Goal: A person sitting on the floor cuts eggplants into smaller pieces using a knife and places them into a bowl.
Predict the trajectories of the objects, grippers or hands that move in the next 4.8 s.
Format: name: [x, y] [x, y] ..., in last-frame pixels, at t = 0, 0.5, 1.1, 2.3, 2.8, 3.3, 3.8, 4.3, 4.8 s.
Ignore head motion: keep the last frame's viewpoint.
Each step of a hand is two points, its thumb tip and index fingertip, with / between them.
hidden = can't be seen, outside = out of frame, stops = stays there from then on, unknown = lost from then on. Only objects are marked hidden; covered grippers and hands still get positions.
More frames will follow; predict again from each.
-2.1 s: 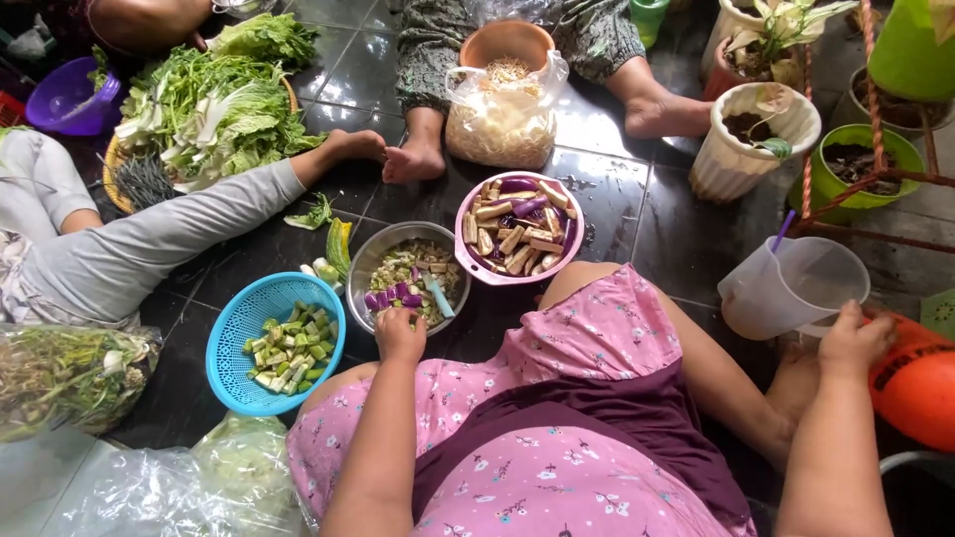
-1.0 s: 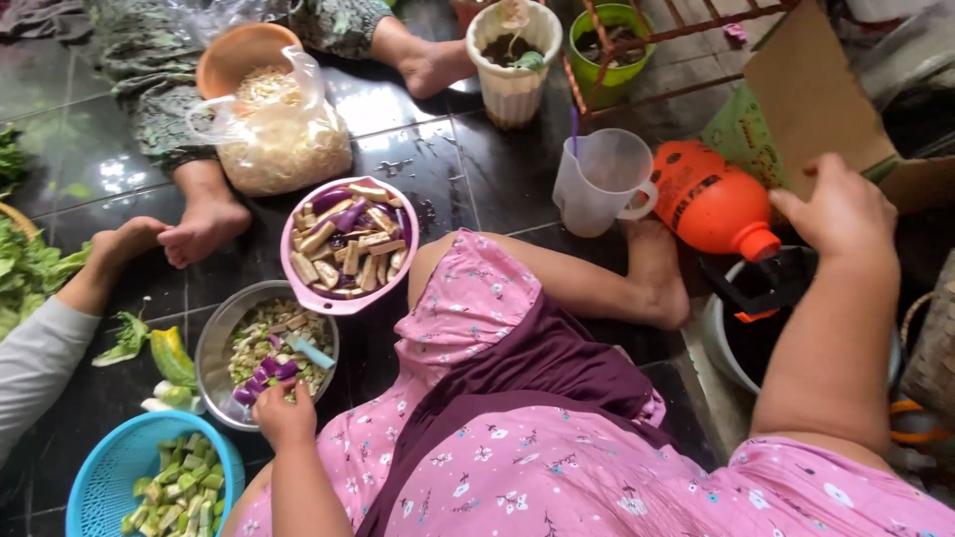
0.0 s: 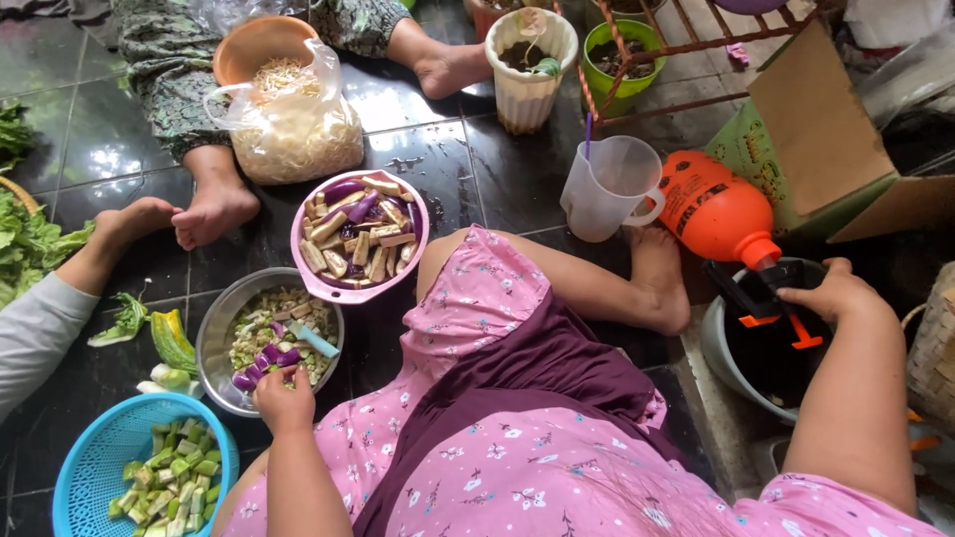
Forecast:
clear plastic pitcher with purple straw: [610, 188] [610, 188] [610, 188] [610, 188] [610, 188] [610, 188] [610, 188] [609, 212] [597, 198]
orange pump sprayer: [724, 218] [724, 218] [723, 216] [708, 182] [703, 142] [701, 137] [724, 169] stops
right hand: [784, 295]/[832, 267] [781, 296]/[828, 272] [776, 270]/[829, 238] [738, 194]/[791, 172] [743, 118]/[760, 45] [742, 87]/[729, 42] [702, 162]/[722, 128] [634, 202]/[644, 207] [671, 168]/[657, 173]

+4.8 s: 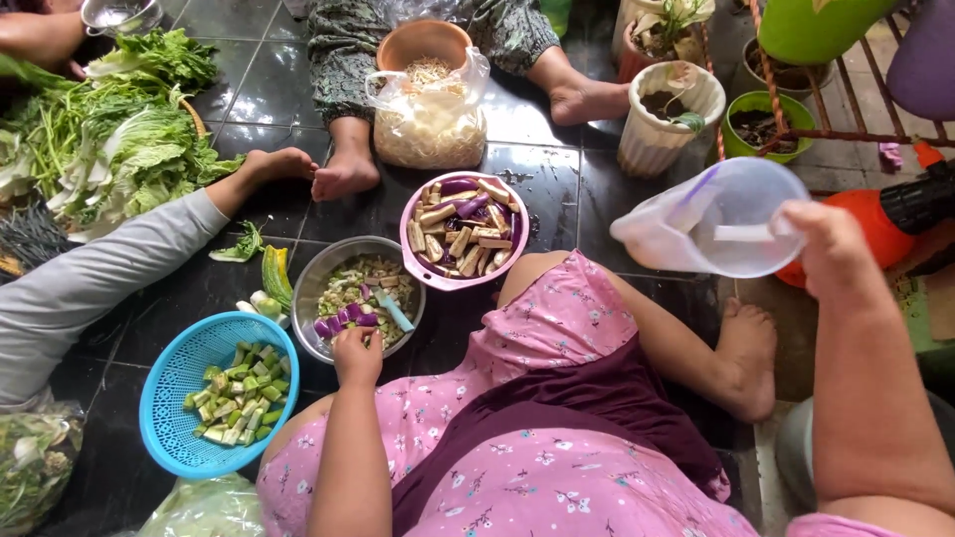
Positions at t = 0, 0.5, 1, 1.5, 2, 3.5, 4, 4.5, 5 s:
clear plastic pitcher with purple straw: [713, 221] [677, 323] [721, 398] [718, 399] [727, 387] [730, 366] [757, 369] [711, 234] [703, 234]
right hand: [796, 211]/[777, 215] [760, 303]/[751, 275] [849, 406]/[847, 350] [860, 438]/[870, 356] [829, 404]/[850, 333] [798, 359]/[817, 317] [838, 314]/[839, 305] [769, 225]/[763, 233] [761, 234]/[747, 239]

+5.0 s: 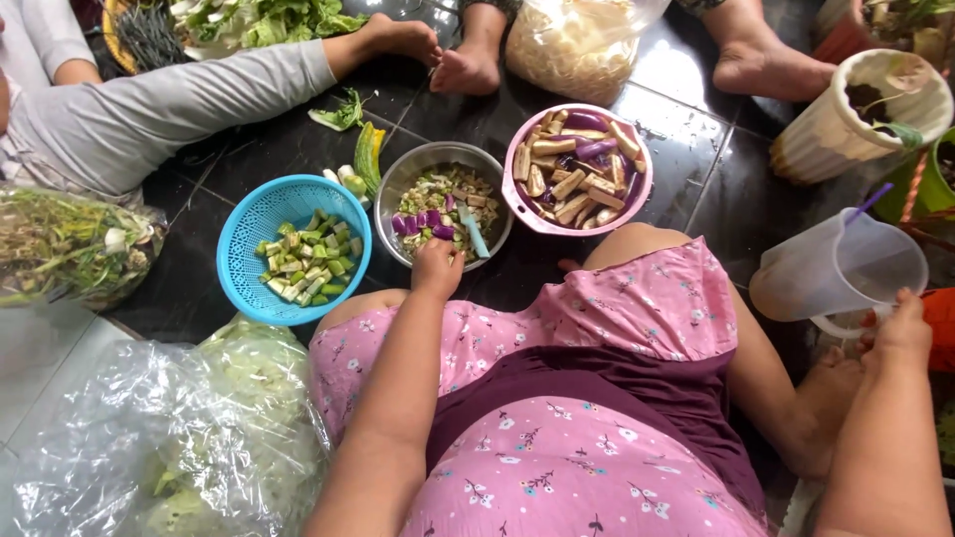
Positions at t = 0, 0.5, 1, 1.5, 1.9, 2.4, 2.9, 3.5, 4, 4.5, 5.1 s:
clear plastic pitcher with purple straw: [836, 267] [807, 253] stops
knife with light blue handle: [472, 228] [472, 228] [472, 228] [481, 229] [501, 203] [532, 164] [568, 134] [534, 156] [510, 167] [506, 170] [511, 176]
left hand: [460, 253]/[455, 254] [466, 248]/[461, 247] [464, 250]/[460, 249] [488, 279]/[474, 275] [498, 278]/[481, 265] [503, 220]/[496, 207] [515, 173]/[517, 162] [507, 173]/[496, 156] [497, 178]/[486, 161] [495, 178]/[486, 163] [492, 181]/[483, 169]
right hand: [913, 290]/[889, 289] [671, 291]/[684, 288] [514, 252]/[512, 238] [482, 240]/[481, 235] [520, 223]/[507, 212] [540, 203]/[531, 181] [565, 164]/[566, 159] [533, 170]/[535, 134] [521, 179]/[514, 145] [516, 180]/[511, 145] [508, 185]/[506, 146]

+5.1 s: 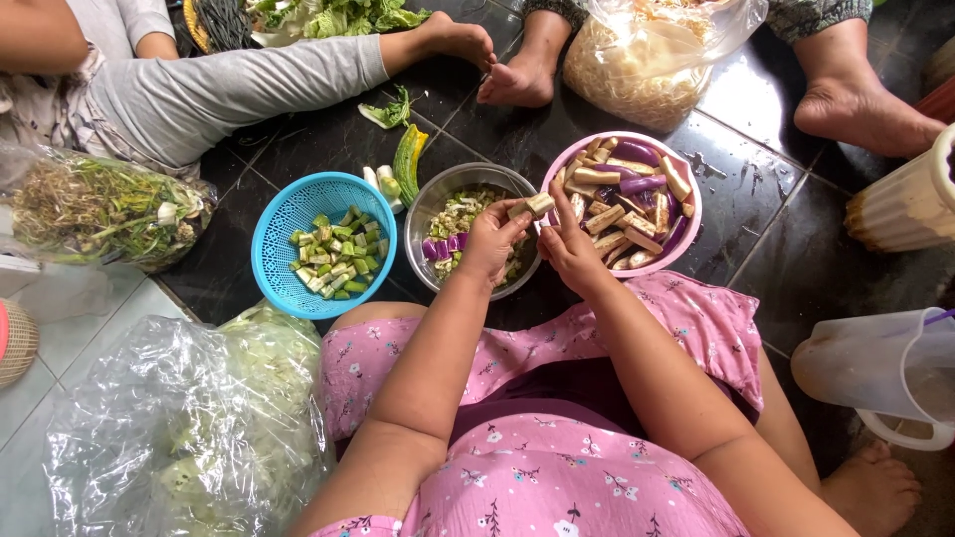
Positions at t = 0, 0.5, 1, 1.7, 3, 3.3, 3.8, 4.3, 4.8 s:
knife with light blue handle: [549, 218] [542, 220] [529, 214] [505, 214] [643, 201] [603, 197] [550, 208] [537, 204] [532, 212]
eggplant strip: [534, 206] [528, 205] [533, 213] [522, 222] hidden hidden hidden hidden hidden
eggplant strip: hidden hidden hidden hidden [597, 195] [569, 184] [541, 206] [533, 211] [531, 213]
left hand: [531, 216]/[524, 201] [515, 210]/[517, 197] [517, 214]/[524, 207] [507, 222]/[511, 229] [591, 192]/[589, 194] [569, 202]/[568, 183] [535, 220]/[541, 204] [535, 218]/[540, 207] [529, 221]/[532, 211]
right hand: [545, 227]/[550, 183] [543, 229]/[540, 188] [542, 230]/[539, 193] [523, 239]/[531, 212] [634, 199]/[653, 177] [604, 197]/[612, 169] [552, 225]/[552, 183] [549, 227]/[541, 194] [545, 232]/[536, 195]

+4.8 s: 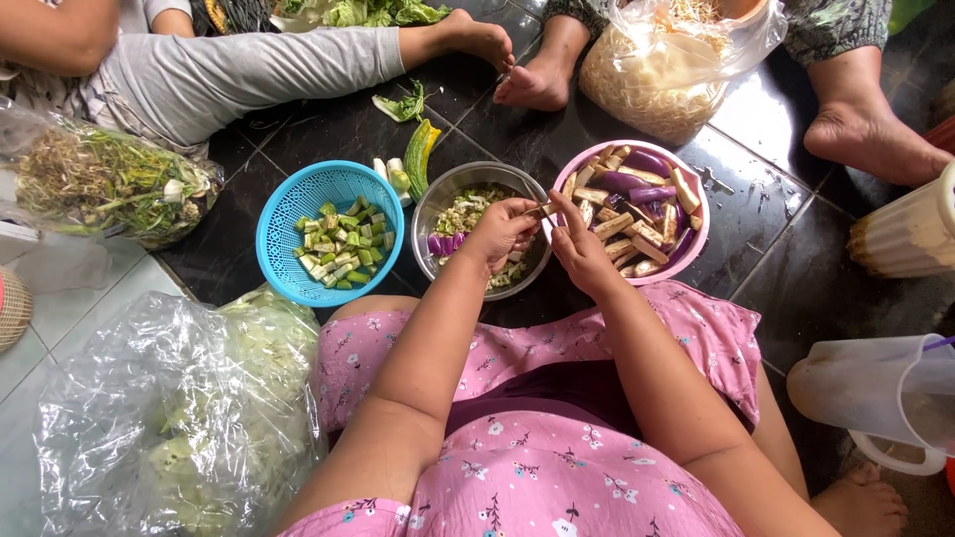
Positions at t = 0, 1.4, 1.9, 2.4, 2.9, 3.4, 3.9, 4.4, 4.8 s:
knife with light blue handle: [543, 209] [513, 236] [508, 218] [668, 196] [650, 200] [596, 188] [587, 188] stops
eggplant strip: [540, 210] [512, 238] [480, 241] hidden hidden hidden hidden hidden hidden
left hand: [537, 218]/[542, 208] [511, 246]/[516, 226] [483, 253]/[466, 232] [591, 243]/[580, 227] [577, 208]/[591, 202] [573, 188]/[577, 187] stops
right hand: [554, 230]/[548, 193] [517, 242]/[526, 232] [530, 235]/[537, 200] [672, 204]/[673, 191] [652, 200]/[645, 189] [606, 208]/[609, 177] [596, 210]/[608, 171] [594, 210]/[604, 182] [589, 213]/[604, 177]

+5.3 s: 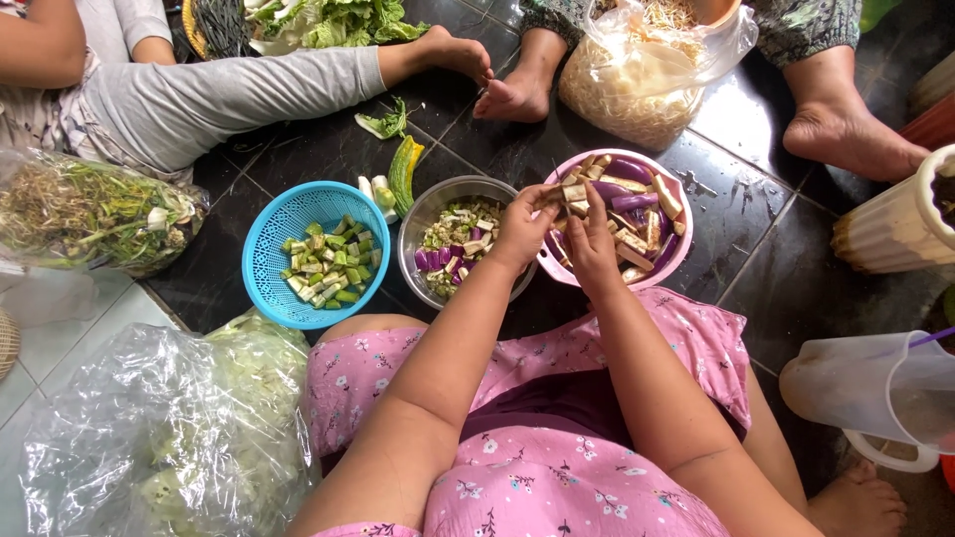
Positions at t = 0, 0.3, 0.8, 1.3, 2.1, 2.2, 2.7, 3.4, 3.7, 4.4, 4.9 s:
knife with light blue handle: [566, 197] [573, 195] [537, 219] [530, 218] [521, 223] [523, 219] [532, 215] stops
eggplant strip: [564, 195] [544, 192] [519, 191] [520, 193] [520, 194] [516, 192] [524, 193] [525, 195] [520, 197] [522, 210] [531, 228]
left hand: [559, 205]/[559, 191] [534, 197]/[532, 180] [512, 191]/[510, 182] [519, 199]/[516, 184] [516, 204]/[520, 182] [512, 200]/[513, 177] [525, 211]/[518, 183] [520, 214]/[518, 187] [511, 214]/[512, 186] [511, 218]/[516, 193] [523, 235]/[527, 214]
right hand: [575, 216]/[586, 175] [585, 215]/[586, 176] [541, 242]/[539, 205] [540, 244]/[536, 206] [536, 249]/[533, 207] [537, 249]/[533, 204] [539, 245]/[538, 202] [539, 248]/[539, 203] stops

